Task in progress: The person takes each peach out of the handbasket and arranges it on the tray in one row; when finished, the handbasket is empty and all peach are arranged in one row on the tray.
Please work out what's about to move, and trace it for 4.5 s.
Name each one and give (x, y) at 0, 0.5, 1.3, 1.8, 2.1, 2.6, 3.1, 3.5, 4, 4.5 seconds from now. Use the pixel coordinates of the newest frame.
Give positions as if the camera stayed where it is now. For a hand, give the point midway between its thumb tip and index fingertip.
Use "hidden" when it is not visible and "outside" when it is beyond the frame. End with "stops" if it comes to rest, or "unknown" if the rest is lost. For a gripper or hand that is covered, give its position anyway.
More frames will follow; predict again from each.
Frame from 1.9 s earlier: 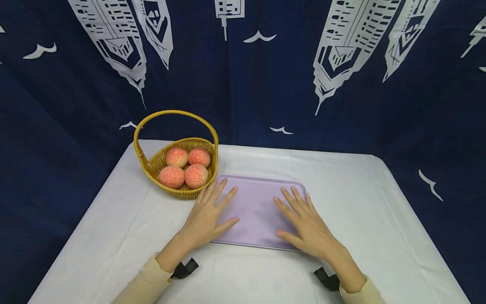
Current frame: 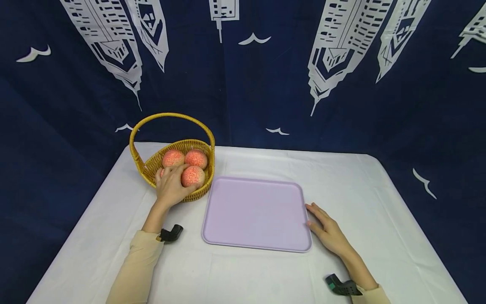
pink peach: (193, 177) (193, 177) (193, 171) (217, 178) (238, 181) (272, 194) (292, 205) (295, 208) (299, 210) (299, 210)
left hand: (199, 175) (199, 175) (200, 168) (224, 176) (244, 180) (279, 192) (299, 204) (303, 206) stops

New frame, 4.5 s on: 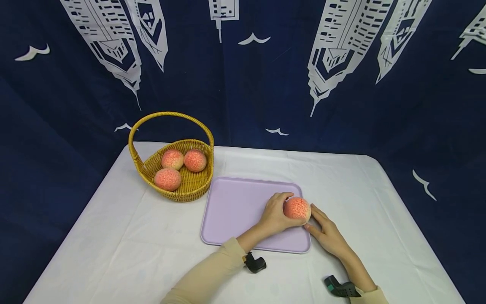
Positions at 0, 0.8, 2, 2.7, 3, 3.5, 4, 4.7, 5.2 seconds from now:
pink peach: (168, 179) (168, 179) (169, 178) (170, 178) (167, 175) (178, 169) (222, 177) (263, 199) (269, 206)
left hand: (304, 207) (211, 173) (175, 174) (176, 174) (174, 171) (186, 166) (229, 174) (272, 196) (277, 203)

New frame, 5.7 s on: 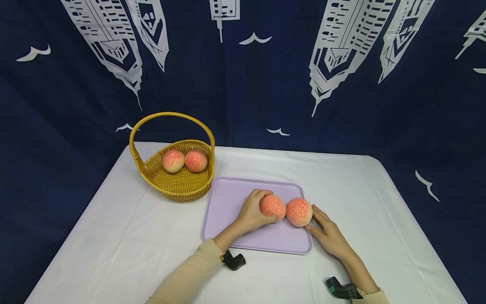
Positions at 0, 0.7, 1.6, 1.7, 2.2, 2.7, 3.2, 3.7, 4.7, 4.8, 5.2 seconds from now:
pink peach: (173, 161) (173, 161) (173, 161) (173, 161) (174, 160) (173, 160) (174, 159) (173, 159) (234, 189) (236, 191) (240, 200)
left hand: (281, 206) (282, 206) (213, 167) (196, 160) (177, 154) (178, 156) (178, 156) (178, 157) (240, 189) (242, 192) (247, 201)

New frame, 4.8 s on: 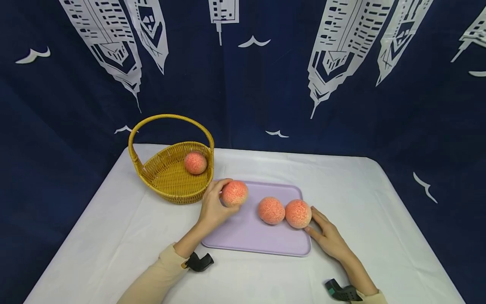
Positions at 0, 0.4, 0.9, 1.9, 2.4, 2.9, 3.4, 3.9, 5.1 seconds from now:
pink peach: (235, 193) (239, 202) (242, 207) (246, 209) stops
pink peach: (195, 163) (195, 163) (195, 163) (195, 163) (195, 163) (195, 163) (195, 162) (195, 162) (201, 179)
left hand: (241, 194) (246, 203) (248, 206) (251, 205) (208, 166) (196, 154) (198, 158) (199, 159) (206, 180)

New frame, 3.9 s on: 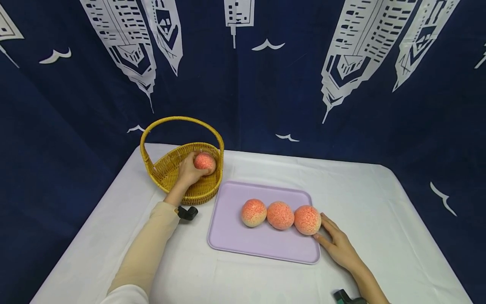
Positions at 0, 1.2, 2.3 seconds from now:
pink peach: (204, 164) (211, 181) hidden
left hand: (209, 161) (215, 182) unknown

